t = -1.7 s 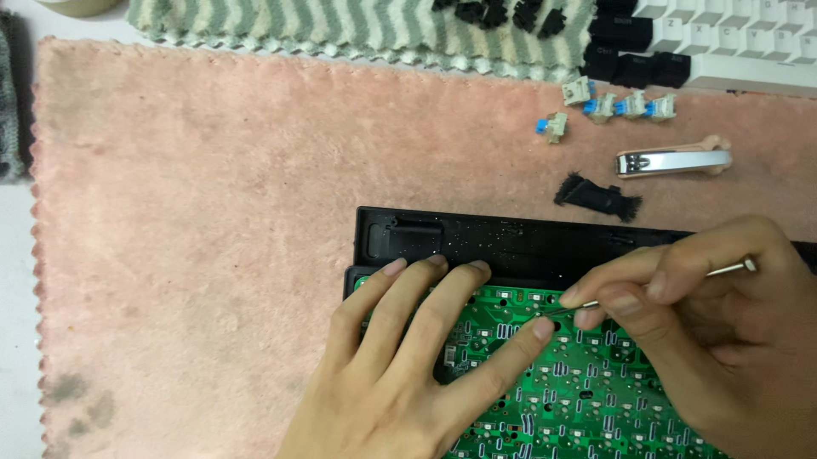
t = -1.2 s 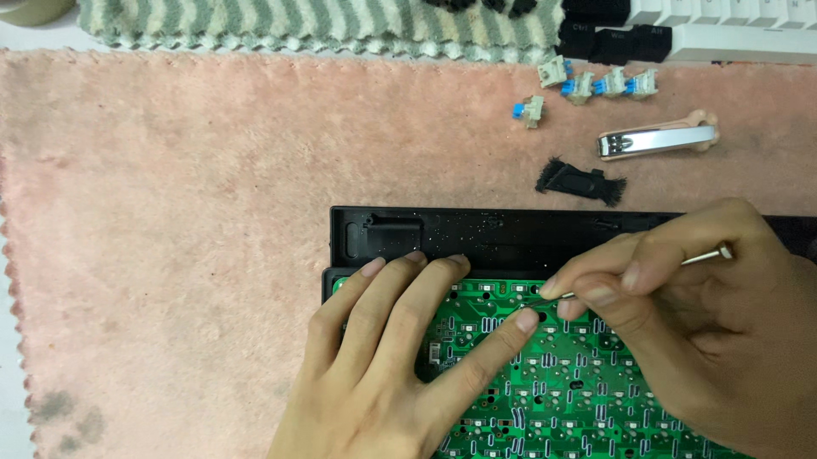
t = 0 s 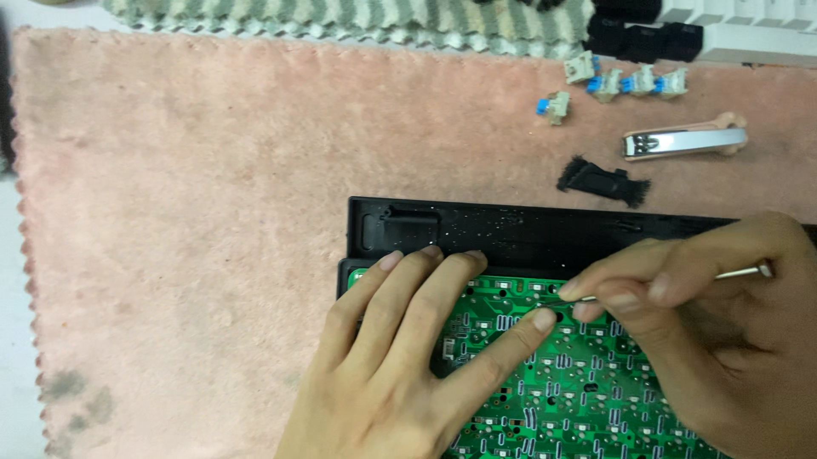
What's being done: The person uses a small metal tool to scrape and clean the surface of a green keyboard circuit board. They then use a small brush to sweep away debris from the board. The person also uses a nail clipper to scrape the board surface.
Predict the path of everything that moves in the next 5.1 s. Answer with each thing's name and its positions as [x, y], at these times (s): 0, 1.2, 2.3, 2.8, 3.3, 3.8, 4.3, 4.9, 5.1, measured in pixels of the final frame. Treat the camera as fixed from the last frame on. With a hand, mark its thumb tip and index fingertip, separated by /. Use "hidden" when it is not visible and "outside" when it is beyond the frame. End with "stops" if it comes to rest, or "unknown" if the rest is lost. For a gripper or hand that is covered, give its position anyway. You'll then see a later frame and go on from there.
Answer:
small silver precision screwdriver: [655, 288] [656, 282] [651, 283] [725, 284] outside outside outside [707, 323] [664, 354]
left hand: [494, 343]/[553, 303] [510, 339]/[559, 319] [509, 339]/[561, 318] [557, 440]/[563, 317] [512, 391]/[571, 353] [502, 396]/[567, 373] [512, 408]/[537, 391] outside/[536, 382] [499, 445]/[532, 383]
right hand: [618, 282]/[661, 278] [611, 279]/[664, 276] [618, 285]/[655, 278] [660, 275]/[731, 271] outside outside [750, 248]/[744, 228] [674, 345]/[624, 310] [606, 343]/[571, 324]

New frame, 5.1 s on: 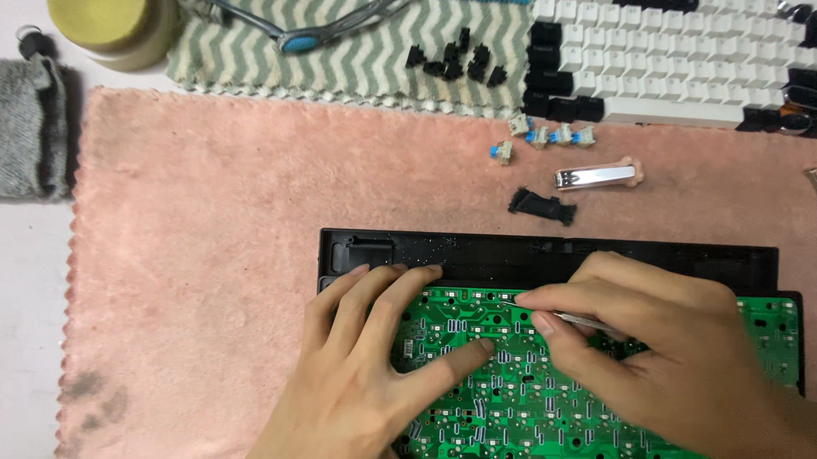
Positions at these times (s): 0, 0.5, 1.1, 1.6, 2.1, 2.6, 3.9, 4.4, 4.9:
small silver precision screwdriver: [581, 321] [548, 334] [541, 342] [523, 334] [525, 334] [527, 336] hidden hidden [536, 341]
left hand: [461, 386]/[486, 343] [488, 445]/[486, 338] [462, 445]/[473, 346] [457, 447]/[474, 349] [461, 441]/[475, 346] [458, 446]/[475, 348] outside/[471, 353] outside/[462, 366] [436, 456]/[450, 367]
right hand: [542, 318]/[517, 306] [502, 322]/[492, 310] [509, 336]/[491, 305] [523, 351]/[493, 324] [547, 310]/[508, 313] [544, 313]/[503, 304] [506, 340]/[502, 327] [509, 346]/[499, 326] [490, 327]/[483, 310]

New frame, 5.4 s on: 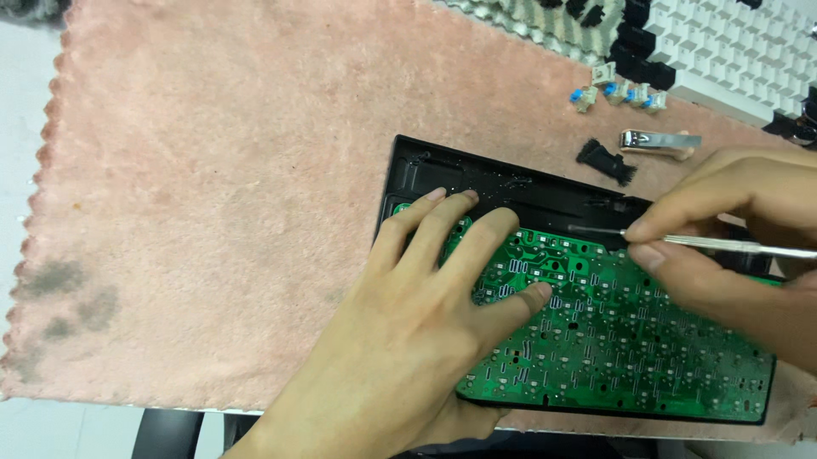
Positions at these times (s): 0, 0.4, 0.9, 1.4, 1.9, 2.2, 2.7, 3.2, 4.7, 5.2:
small silver precision screwdriver: [709, 242] [655, 222] [637, 244] [624, 245] [649, 249] [666, 251] [694, 256] [623, 269] [608, 282] [606, 284]
left hand: [533, 416]/[545, 295] [564, 426]/[553, 302] [546, 413]/[562, 301] [556, 417]/[562, 302] [575, 430]/[559, 310] [558, 425]/[559, 309] [596, 428]/[568, 308] [611, 389]/[573, 288] [593, 369]/[558, 290] [586, 364]/[550, 299]
right hand: [636, 244]/[631, 234] [619, 230]/[613, 213] [588, 251]/[605, 230] [587, 245]/[587, 238] [564, 253]/[653, 293] [566, 256]/[648, 296] [630, 252]/[617, 248] [578, 263]/[573, 259] [564, 257]/[559, 263] [559, 260]/[590, 287]

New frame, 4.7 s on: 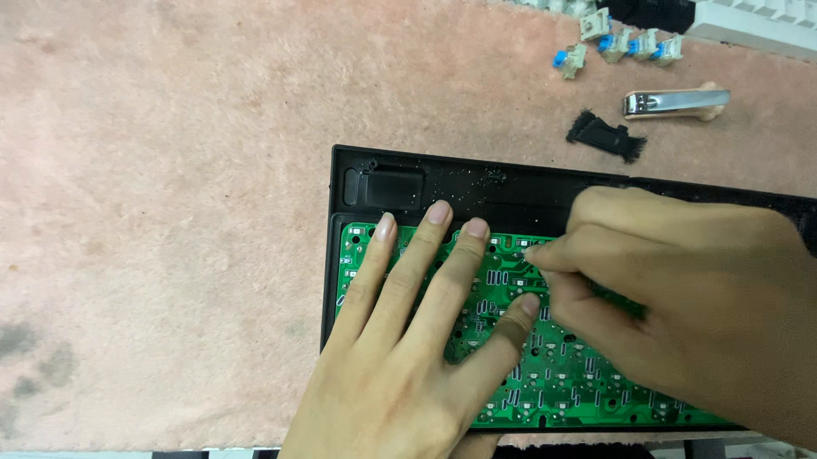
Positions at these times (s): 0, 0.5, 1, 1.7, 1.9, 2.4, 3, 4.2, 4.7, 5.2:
small silver precision screwdriver: [600, 288] [599, 290] hidden hidden hidden hidden [593, 280] [595, 304] [597, 311] [594, 315]
left hand: [556, 431]/[534, 306] [542, 431]/[523, 318] [545, 415]/[526, 324] [550, 432]/[523, 325] [544, 428]/[527, 321] [545, 425]/[531, 318] [520, 424]/[532, 324] [534, 314]/[551, 296] [533, 320]/[553, 293] [537, 312]/[549, 297]
right hand: [545, 260]/[541, 267] [541, 263]/[581, 292] [536, 267]/[593, 302] [571, 260]/[614, 293] [541, 269]/[574, 278] [550, 286]/[580, 286] [548, 266]/[568, 280] [562, 282]/[539, 270] [564, 276]/[539, 268] [554, 287]/[536, 271]

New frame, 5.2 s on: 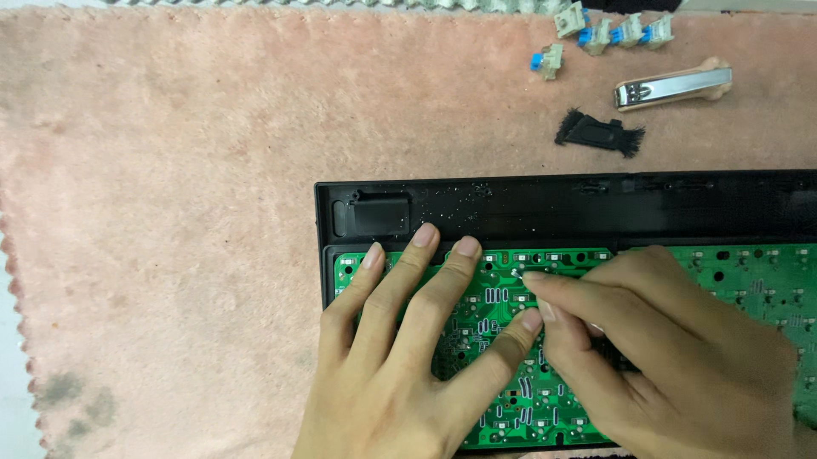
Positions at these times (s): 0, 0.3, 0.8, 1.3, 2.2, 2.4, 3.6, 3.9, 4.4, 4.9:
small silver precision screwdriver: [592, 326] [590, 332] [653, 308] [659, 242] [671, 105] [698, 150] [640, 198] [629, 206] hidden hidden
small black double-ended brush: [599, 133] [599, 133] [599, 133] [599, 133] [601, 95] [606, 120] hidden hidden hidden hidden
left hand: [526, 330]/[537, 314] [520, 340]/[543, 311] [554, 431]/[541, 315] outside/[530, 309] outside/[489, 306] outside/[486, 302] [455, 413]/[444, 350] [402, 371]/[444, 342] [434, 373]/[458, 322] [524, 452]/[461, 325]
right hand: [549, 299]/[529, 284] [547, 313]/[527, 280] [604, 279]/[582, 243] [707, 294]/[627, 225] [618, 129]/[663, 117] [645, 170]/[669, 158] [589, 192]/[539, 216] [607, 181]/[541, 226] [577, 249]/[537, 254] [564, 228]/[528, 240]

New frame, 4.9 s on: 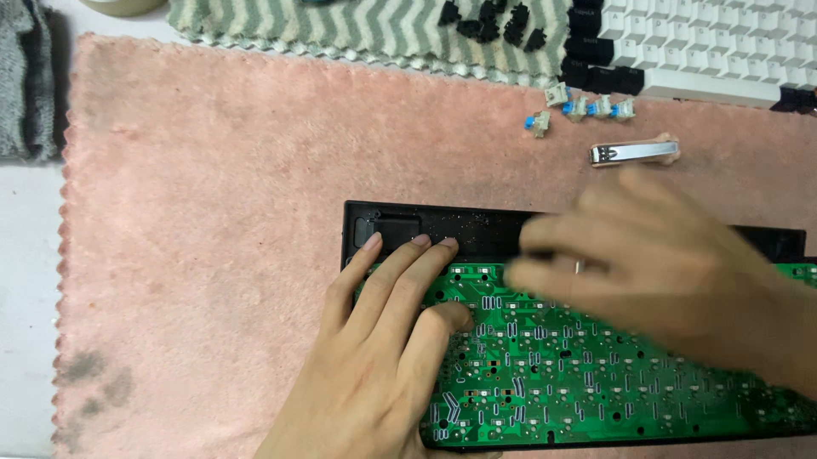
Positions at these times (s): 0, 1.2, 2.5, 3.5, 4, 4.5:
small silver precision screwdriver: hidden [604, 303] [578, 337] [615, 318] [714, 323] [691, 309]
left hand: [507, 427]/[459, 332] outside/[514, 293] [511, 426]/[510, 290] [521, 433]/[511, 291] [533, 457]/[516, 311] outside/[512, 311]
right hand: [545, 260]/[517, 268] [578, 299]/[532, 263] [551, 327]/[529, 295] [571, 312]/[530, 265] [653, 314]/[592, 294] [626, 302]/[663, 313]

